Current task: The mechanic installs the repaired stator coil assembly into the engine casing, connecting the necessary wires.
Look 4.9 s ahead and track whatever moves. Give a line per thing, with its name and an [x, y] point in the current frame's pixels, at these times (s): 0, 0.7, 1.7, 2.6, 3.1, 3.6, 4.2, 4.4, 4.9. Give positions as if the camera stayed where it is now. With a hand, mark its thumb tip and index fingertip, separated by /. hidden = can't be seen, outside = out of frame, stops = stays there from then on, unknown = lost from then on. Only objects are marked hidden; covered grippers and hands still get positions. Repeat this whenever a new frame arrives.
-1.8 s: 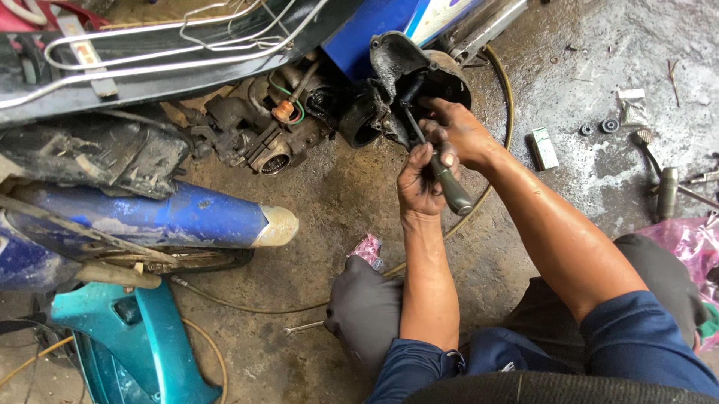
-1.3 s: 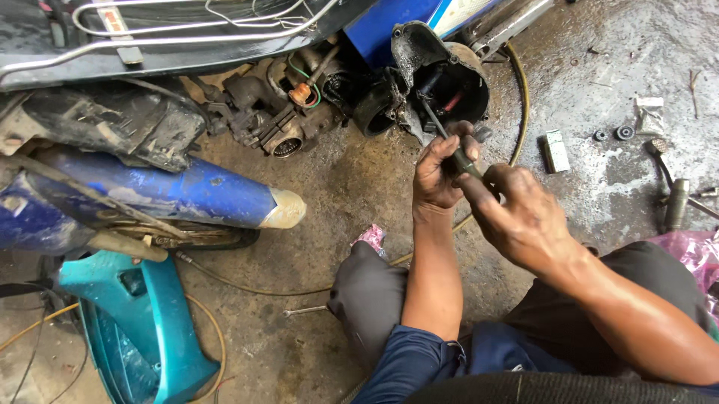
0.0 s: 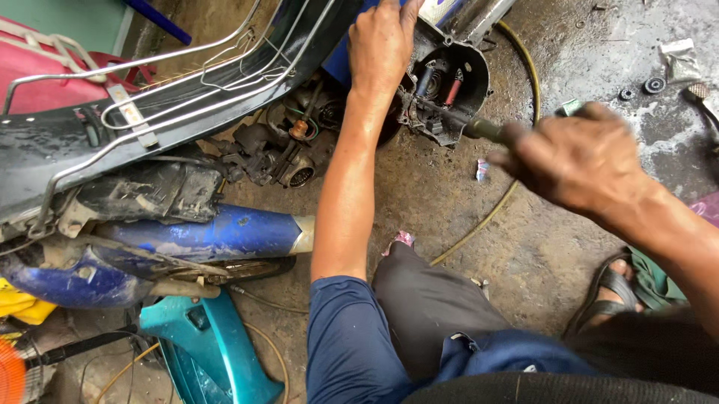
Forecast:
long screwdriver with olive-green handle: [477, 127] [474, 131] [472, 128] [466, 132] [464, 138] [464, 139] [461, 138] [461, 140] [472, 136]
left hand: [422, 2]/outside [417, 13]/outside [415, 11]/[396, 6] [414, 13]/[396, 6] [415, 11]/[400, 12] [415, 12]/[404, 6] [432, 14]/[404, 17] [432, 11]/[409, 4] [452, 27]/[409, 15]
right hand: [499, 156]/[514, 142] [502, 157]/[498, 128] [501, 173]/[514, 108] [491, 178]/[503, 132] [514, 158]/[491, 156] [521, 160]/[488, 150] [508, 161]/[499, 158] [483, 162]/[511, 179] [532, 150]/[519, 150]

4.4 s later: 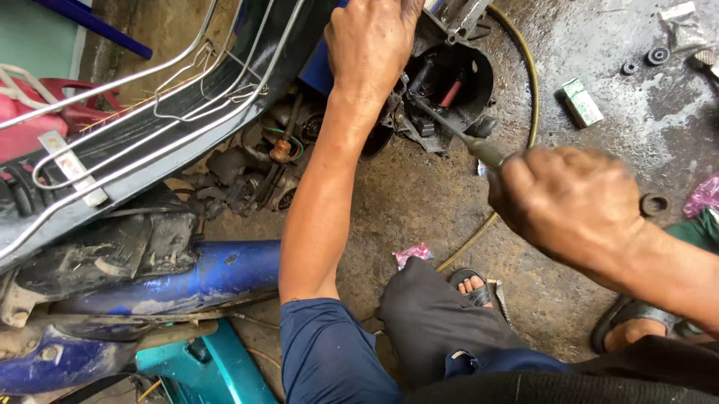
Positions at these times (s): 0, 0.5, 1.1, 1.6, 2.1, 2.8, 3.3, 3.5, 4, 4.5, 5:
long screwdriver with olive-green handle: [472, 144] [484, 137] [489, 142] [492, 136] [512, 121] [513, 114] [508, 121] [509, 118] [498, 124] [492, 127] [501, 128]
left hand: outside [452, 11]/[396, 2] outside/[384, 36] [446, 9]/[401, 28] [453, 14]/[400, 42] [452, 15]/[398, 41] [478, 116]/[490, 114] [485, 106]/[493, 108] [477, 107]/[485, 106] [481, 98]/[482, 104] [471, 106]/[476, 118]
right hand: [501, 167]/[535, 184] [557, 148]/[542, 150] [553, 153]/[526, 163] [504, 156]/[543, 177] [529, 145]/[550, 147] [522, 120]/[561, 134] [530, 128]/[533, 156] [527, 143]/[538, 136] [528, 184]/[556, 148] [529, 183]/[546, 156] [531, 163]/[539, 165]

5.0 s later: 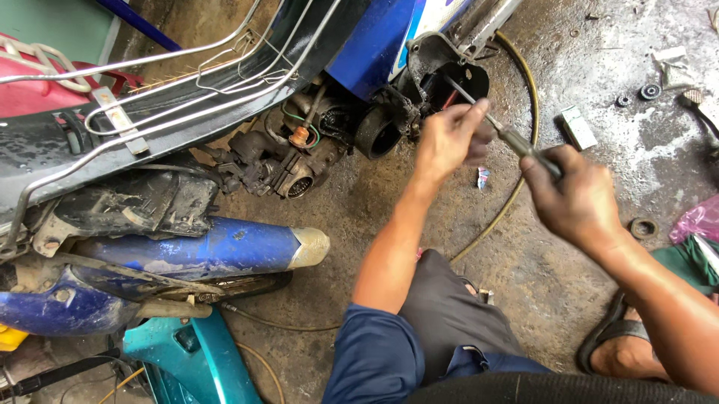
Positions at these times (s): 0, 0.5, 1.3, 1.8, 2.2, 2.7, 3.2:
long screwdriver with olive-green handle: [503, 132] [508, 125] [515, 115] [509, 123] [519, 117] [512, 118] [512, 121]
left hand: [478, 110]/[481, 123] [461, 32]/[431, 40] [465, 33]/[431, 52] [461, 29]/[428, 46] [471, 27]/[448, 43] [464, 25]/[433, 49] [462, 26]/[430, 49]
right hand: [528, 166]/[536, 169] [532, 144]/[541, 162] [515, 135]/[552, 142] [514, 131]/[525, 151] [531, 137]/[553, 136] [510, 131]/[546, 142] [513, 130]/[549, 152]

